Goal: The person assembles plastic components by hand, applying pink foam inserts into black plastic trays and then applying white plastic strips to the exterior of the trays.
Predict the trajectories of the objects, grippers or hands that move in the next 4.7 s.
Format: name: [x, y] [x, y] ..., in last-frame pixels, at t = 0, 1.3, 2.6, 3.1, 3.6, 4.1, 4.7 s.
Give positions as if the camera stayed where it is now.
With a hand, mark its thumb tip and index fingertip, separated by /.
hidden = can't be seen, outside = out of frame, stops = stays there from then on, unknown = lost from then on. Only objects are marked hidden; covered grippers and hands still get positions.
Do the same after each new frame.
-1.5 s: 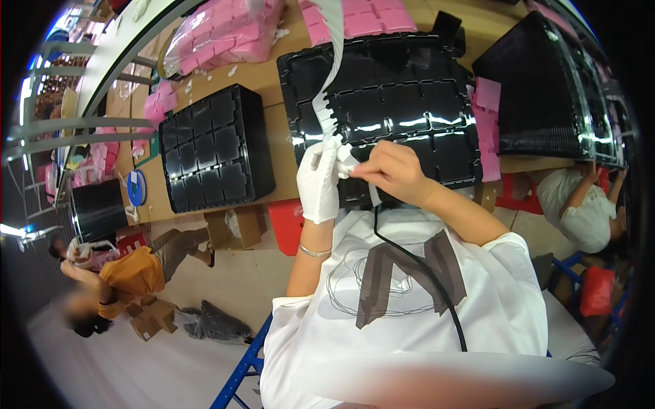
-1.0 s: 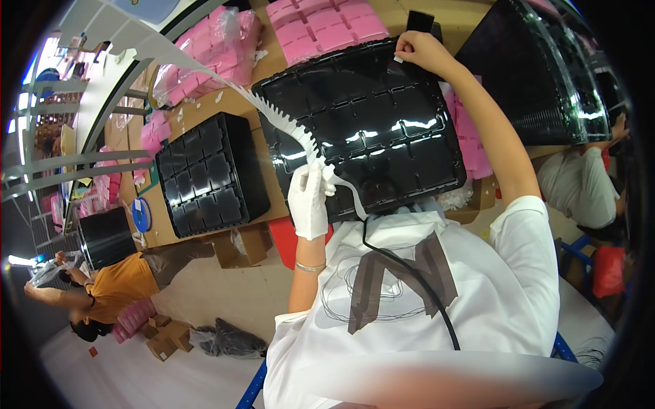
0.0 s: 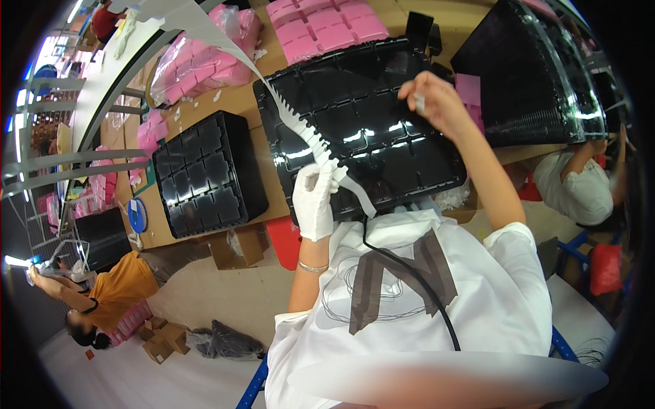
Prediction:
long white notched adhesive strip: [297, 123] [378, 125] [312, 70] stops
left hand: [325, 169]/[325, 167] [375, 175]/[374, 175] [307, 202]/[304, 203] [301, 127]/[300, 127] [308, 3]/[308, 4] outside [236, 38]/[239, 18]
right hand: [418, 88]/[416, 91] [442, 164]/[447, 159] [480, 170]/[475, 171] outside outside unknown

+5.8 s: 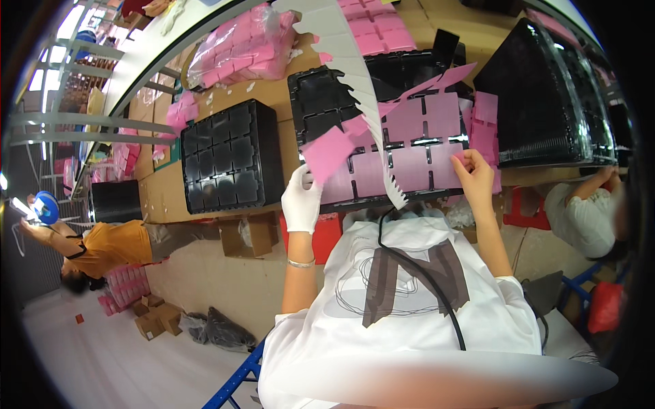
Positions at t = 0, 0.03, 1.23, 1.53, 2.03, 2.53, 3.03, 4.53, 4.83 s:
pink foam grid sheet: [399, 133] [398, 133] [449, 117] [480, 133] [486, 129] stops
pink foam grid sheet: hidden hidden hidden hidden hidden outside outside [385, 77] [388, 129]
left hand: [322, 175]/[311, 168] [322, 176]/[310, 168] [455, 176]/[461, 158] [398, 149]/[400, 134] [296, 36]/[290, 29] outside outside [319, 140]/[316, 136] [329, 175]/[313, 172]
right hand: [453, 160]/[458, 160] [453, 159]/[458, 158] [466, 137]/[472, 130] [487, 141]/[487, 133] outside outside unknown

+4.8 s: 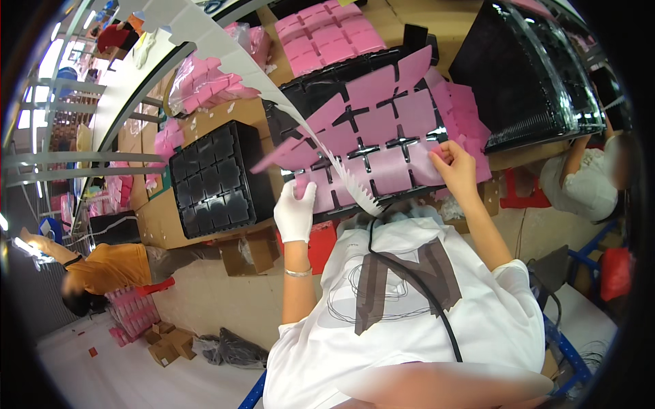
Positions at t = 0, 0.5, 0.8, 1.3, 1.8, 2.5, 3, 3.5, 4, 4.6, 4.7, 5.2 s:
black plastic tray: [358, 131] [358, 131] [358, 131] [358, 131] [358, 131] [358, 131] [358, 131] [358, 131] [355, 134] [352, 135] [349, 137] [135, 197]
pink foam grid sheet: [363, 133] [362, 129] [359, 132] [355, 132] [357, 134] [358, 131] [355, 132] [357, 133] [355, 134] [353, 134] [350, 136] [135, 198]
left hand: [312, 186]/[296, 185] [308, 187]/[276, 174] [280, 112]/[253, 110] [263, 120]/[242, 115] [319, 124]/[304, 103] [309, 118]/[291, 102] [323, 152]/[313, 127] [320, 218]/[321, 193] [313, 224]/[311, 206] [303, 196]/[285, 189] [293, 193]/[286, 187] [163, 265]/[165, 275]
right hand: [431, 156]/[436, 154] [434, 148]/[443, 137] [417, 90]/[423, 76] [405, 84]/[405, 72] [334, 122]/[325, 102] [389, 86]/[392, 67] [402, 131]/[390, 110] [438, 188]/[424, 168] [448, 179]/[441, 165] [435, 150]/[445, 128] [447, 141]/[455, 122] [492, 136]/[481, 123]

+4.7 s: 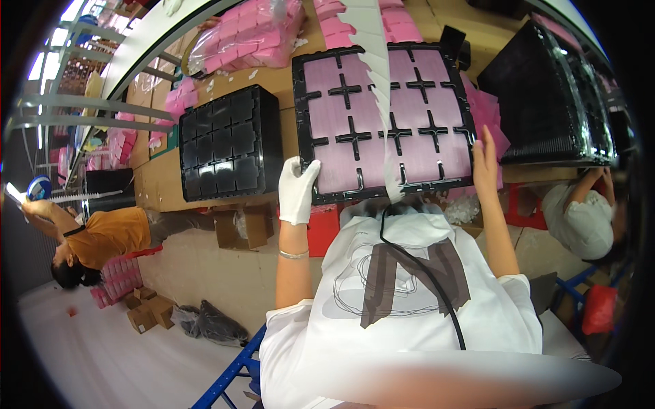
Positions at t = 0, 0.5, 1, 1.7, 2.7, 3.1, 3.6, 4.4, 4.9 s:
long white notched adhesive strip: [384, 105] [384, 105] [384, 105] [296, 124] [276, 145] [275, 146] [278, 143] [270, 142] [259, 123]
black plastic tray: [384, 119] [147, 141] [220, 145] stops
pink foam grid sheet: [384, 119] [145, 141] hidden hidden hidden hidden hidden hidden hidden
left hand: [317, 165]/[310, 158] [165, 220]/[164, 233] [270, 161]/[261, 167] [339, 163]/[341, 157] [309, 182]/[304, 175] [313, 179]/[311, 175] [313, 177]/[310, 173] [309, 176]/[307, 171] [295, 154]/[291, 145]
right hand: [476, 143]/[485, 127] [519, 147]/[510, 133] [499, 144]/[489, 130] [378, 189]/[374, 181] [336, 173]/[339, 168] [334, 168]/[338, 164] [336, 173]/[339, 167] [333, 165]/[332, 160] [315, 100]/[315, 96]

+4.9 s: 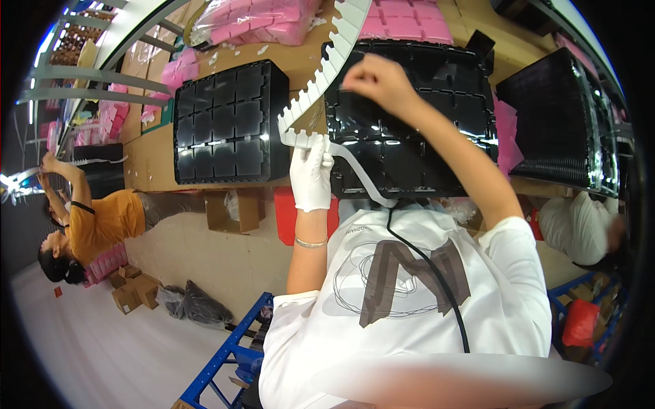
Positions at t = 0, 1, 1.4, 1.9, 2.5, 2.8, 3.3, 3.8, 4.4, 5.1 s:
long white notched adhesive strip: [297, 107] [313, 99] [315, 91] [369, 80] [363, 50] [372, 59] [399, 88] [420, 106] [432, 114] [424, 114]
small white adhesive tab: hidden hidden [363, 128] [453, 82] [465, 65] [465, 67] hidden hidden hidden hidden
small white adhesive tab: hidden hidden hidden hidden hidden hidden [430, 150] [482, 172] stops
left hand: [319, 143]/[314, 133] [332, 133]/[331, 127] [356, 136]/[348, 123] [373, 131]/[373, 125] [372, 126]/[375, 127] [374, 131]/[375, 129] [420, 149]/[414, 140] [432, 158]/[432, 158] [429, 160]/[430, 160] [424, 206]/[422, 197]
right hand: [350, 87]/[349, 82] [349, 64]/[351, 59] [369, 127]/[367, 128] [456, 88]/[457, 85] [466, 63]/[470, 61] [466, 67]/[469, 67] [437, 154]/[433, 151] [483, 177]/[486, 174] [482, 169]/[486, 168] [498, 224]/[495, 224]

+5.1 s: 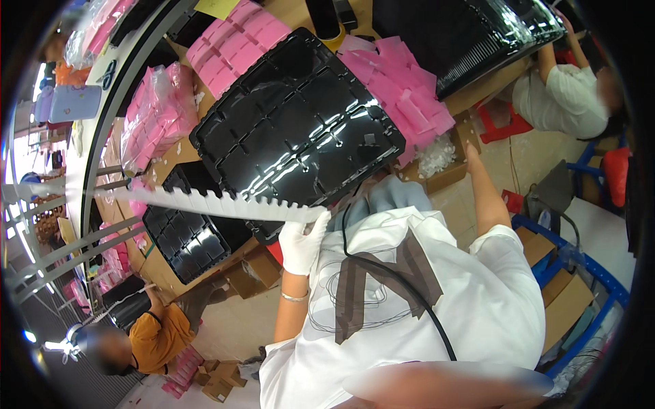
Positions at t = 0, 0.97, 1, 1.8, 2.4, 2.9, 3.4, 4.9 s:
long white notched adhesive strip: [205, 203] [116, 180] stops
pink foam grid sheet: hidden hidden hidden outside outside hidden [90, 34] [272, 147]
left hand: [328, 218]/[323, 211] [168, 186]/[164, 177] [164, 173]/[160, 164] [130, 26]/[133, 16] outside outside [124, 117]/[108, 99] [260, 214]/[242, 209]
right hand: [465, 147]/[463, 149] outside outside unknown

